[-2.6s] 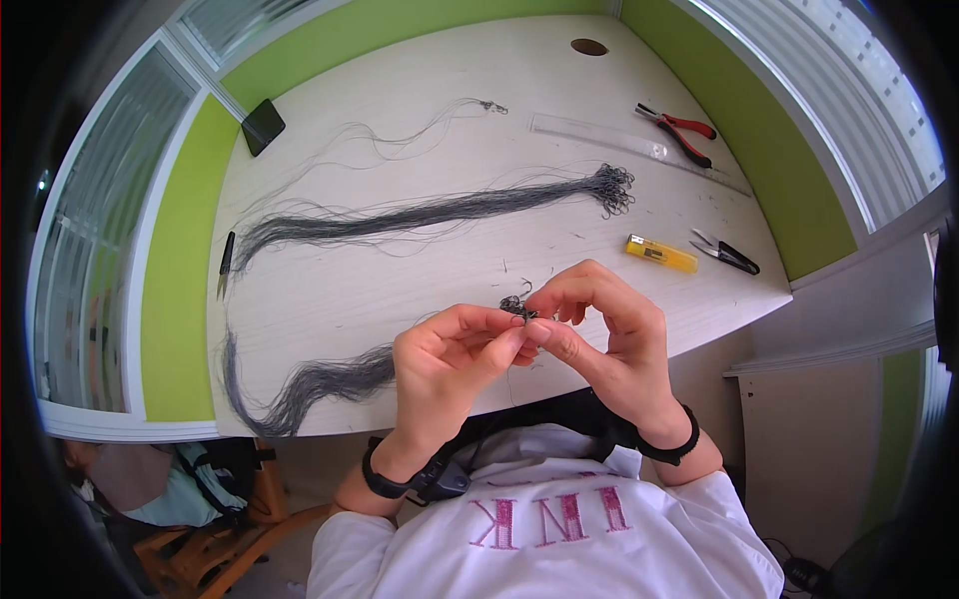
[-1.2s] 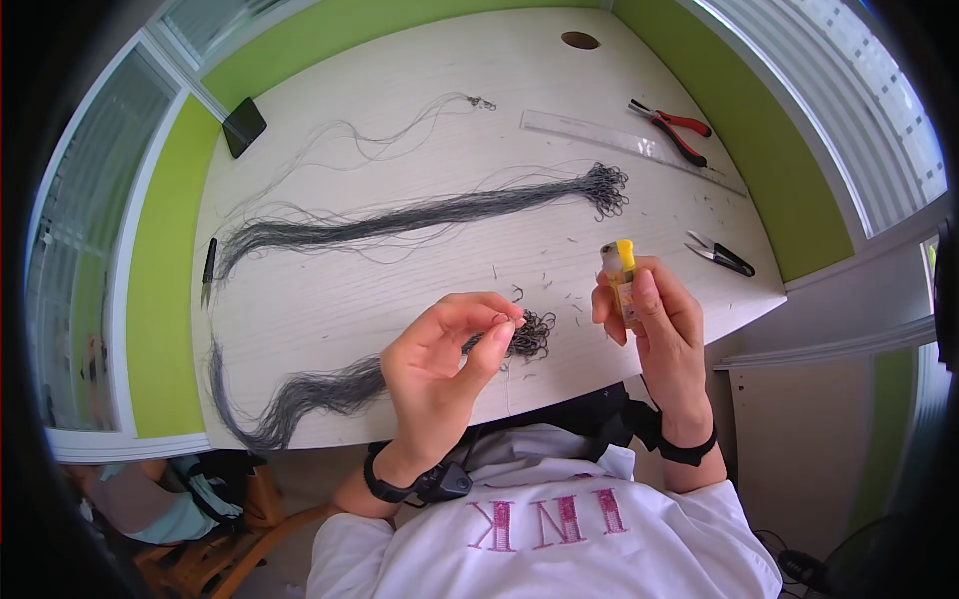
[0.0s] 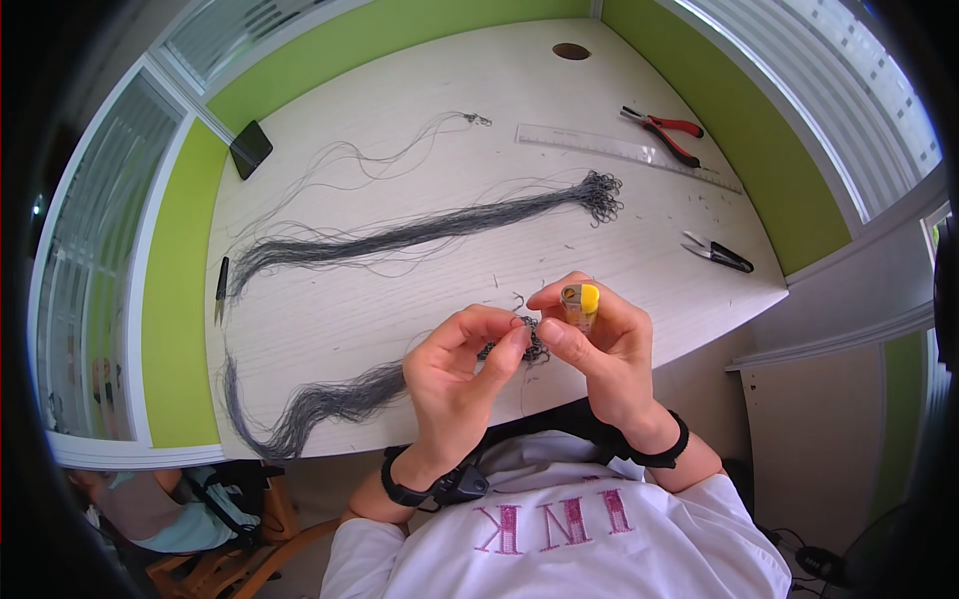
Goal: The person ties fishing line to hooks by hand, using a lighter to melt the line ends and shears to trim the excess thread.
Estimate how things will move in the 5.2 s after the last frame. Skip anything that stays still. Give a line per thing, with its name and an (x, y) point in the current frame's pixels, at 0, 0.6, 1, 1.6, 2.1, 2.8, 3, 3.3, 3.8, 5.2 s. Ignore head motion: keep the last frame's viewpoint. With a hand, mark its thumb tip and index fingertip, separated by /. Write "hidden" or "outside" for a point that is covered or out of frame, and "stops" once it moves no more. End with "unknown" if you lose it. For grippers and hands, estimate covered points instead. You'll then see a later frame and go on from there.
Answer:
yellow lighter: (580, 305) (563, 327) (553, 322) (581, 330) (553, 326) (584, 320) (564, 346) (554, 355) (589, 349) (571, 340)
fishing hook with line: (524, 322) (517, 321) (516, 322) (515, 322) (520, 325) (514, 325) (519, 325) (526, 335) (542, 349) (532, 349)
right hand: (552, 312)/(544, 325) (571, 293)/(561, 355) (561, 297)/(556, 354) (590, 293)/(583, 355) (562, 295)/(556, 353) (545, 329)/(548, 309) (543, 342)/(540, 314) (538, 351)/(544, 322) (559, 350)/(554, 326) (551, 360)/(545, 348)

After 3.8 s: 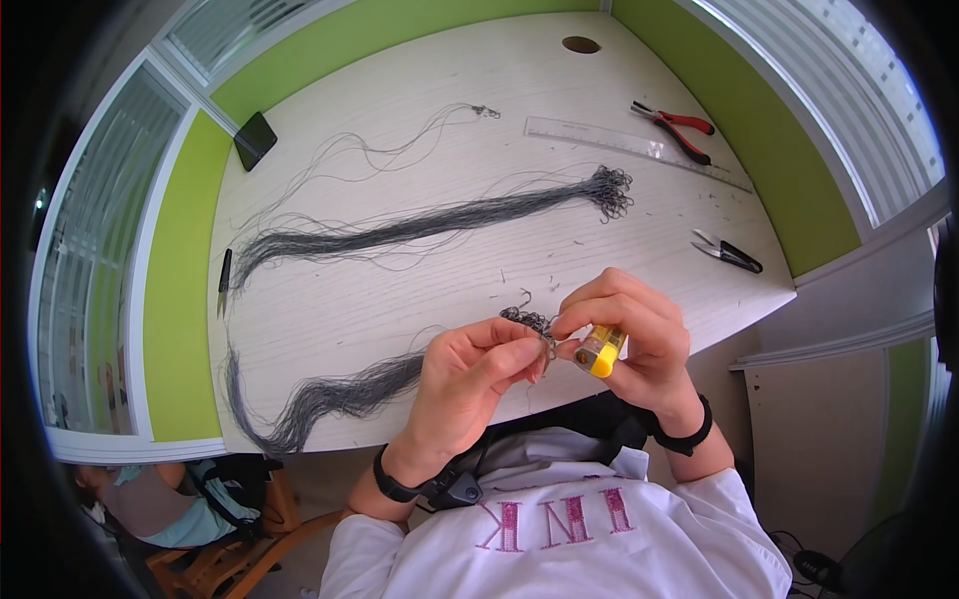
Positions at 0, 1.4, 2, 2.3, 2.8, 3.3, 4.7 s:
yellow lighter: (601, 349) (583, 334) (669, 181) (645, 158) (636, 146) (522, 94) (496, 74)
fishing hook with line: (550, 346) (539, 346) (633, 209) (624, 185) (618, 171) (588, 156) (588, 156)
fishing hook with line: hidden hidden hidden hidden hidden (523, 125) (499, 89)
left hand: (523, 348)/(541, 346) (526, 362)/(519, 362) (350, 399)/(365, 428) (251, 254)/(260, 277) (294, 234)/(297, 236) (284, 229)/(281, 228) (300, 276)/(300, 273)
right hand: (569, 349)/(564, 324) (560, 358)/(554, 346) (648, 212)/(643, 223) (631, 181)/(633, 184) (626, 168)/(632, 157) (526, 113)/(536, 102) (507, 95)/(516, 83)

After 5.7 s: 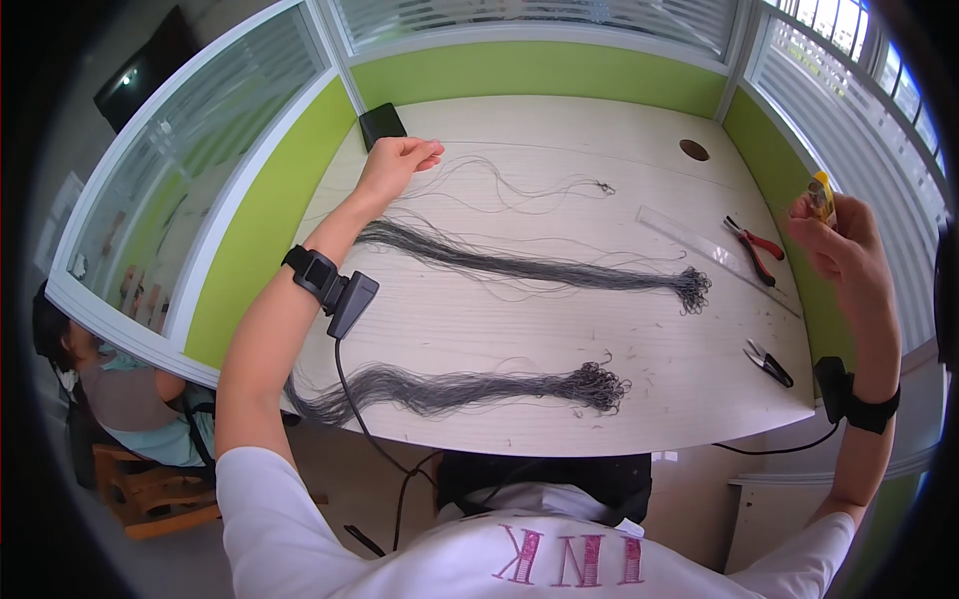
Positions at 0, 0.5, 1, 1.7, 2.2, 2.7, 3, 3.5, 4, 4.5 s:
yellow lighter: (821, 201) (835, 312) (700, 399) (693, 371) (671, 368) (683, 352) (670, 352) (743, 345) (862, 467) hidden
fishing hook with line: (791, 219) (804, 320) (656, 421) (630, 368) (628, 366) (621, 358) (627, 363) (612, 364) (621, 373) (635, 388)
left hand: (435, 141)/(442, 150) (284, 518)/(333, 491) (642, 416)/(645, 403) (621, 388)/(619, 374) (620, 384)/(619, 374) (609, 377)/(608, 364) (612, 375)/(614, 364) (608, 380)/(613, 373) (616, 384)/(619, 378) (630, 398)/(634, 388)
right hand: (792, 226)/(796, 229) (805, 340)/(806, 341) (668, 442)/(668, 416) (656, 383)/(656, 371) (645, 380)/(643, 371) (650, 367)/(647, 360) (646, 362)/(641, 360) (699, 376)/(702, 337) (834, 569)/(857, 537) (853, 545)/(854, 532)

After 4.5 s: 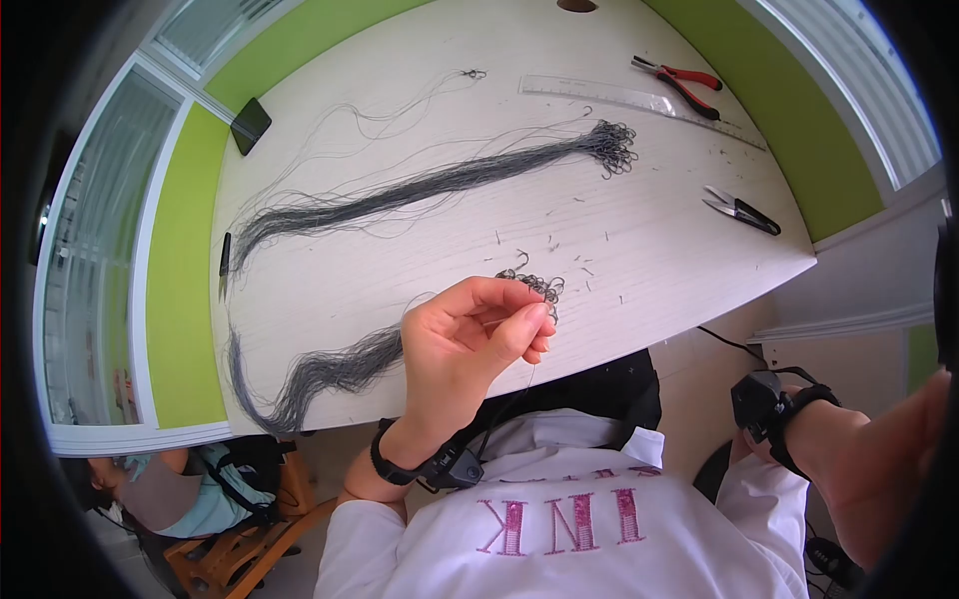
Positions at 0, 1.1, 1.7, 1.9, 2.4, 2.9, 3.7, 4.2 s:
black thread snips: (743, 211) (747, 198) (555, 304) (521, 312) (501, 303) (510, 305) (499, 290) (497, 287)
fishing hook with line: (539, 297) (495, 262) (509, 285) (498, 282) (490, 288) (496, 289) (493, 282) (493, 280)
left hand: (536, 312)/(540, 297) (488, 285)/(499, 274) (499, 303)/(499, 289) (493, 307)/(493, 299) (487, 308)/(485, 316) (494, 312)/(491, 310) (490, 306)/(491, 298) (490, 303)/(489, 298)

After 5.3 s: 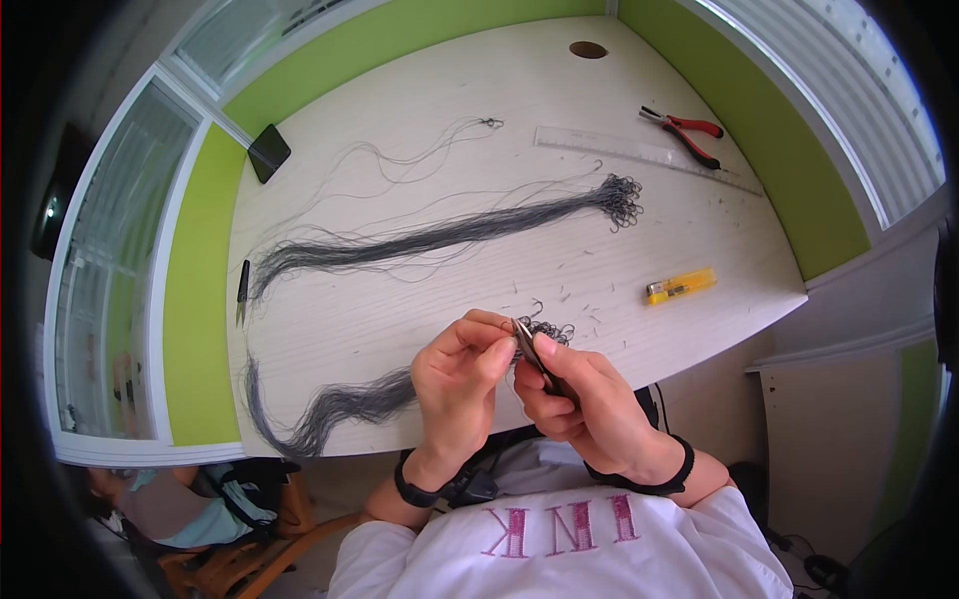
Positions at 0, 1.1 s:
black thread snips: (541, 361) (732, 262)
left hand: (506, 348)/(508, 341) (512, 339)/(523, 327)
right hand: (546, 333)/(543, 389) (731, 259)/(746, 247)

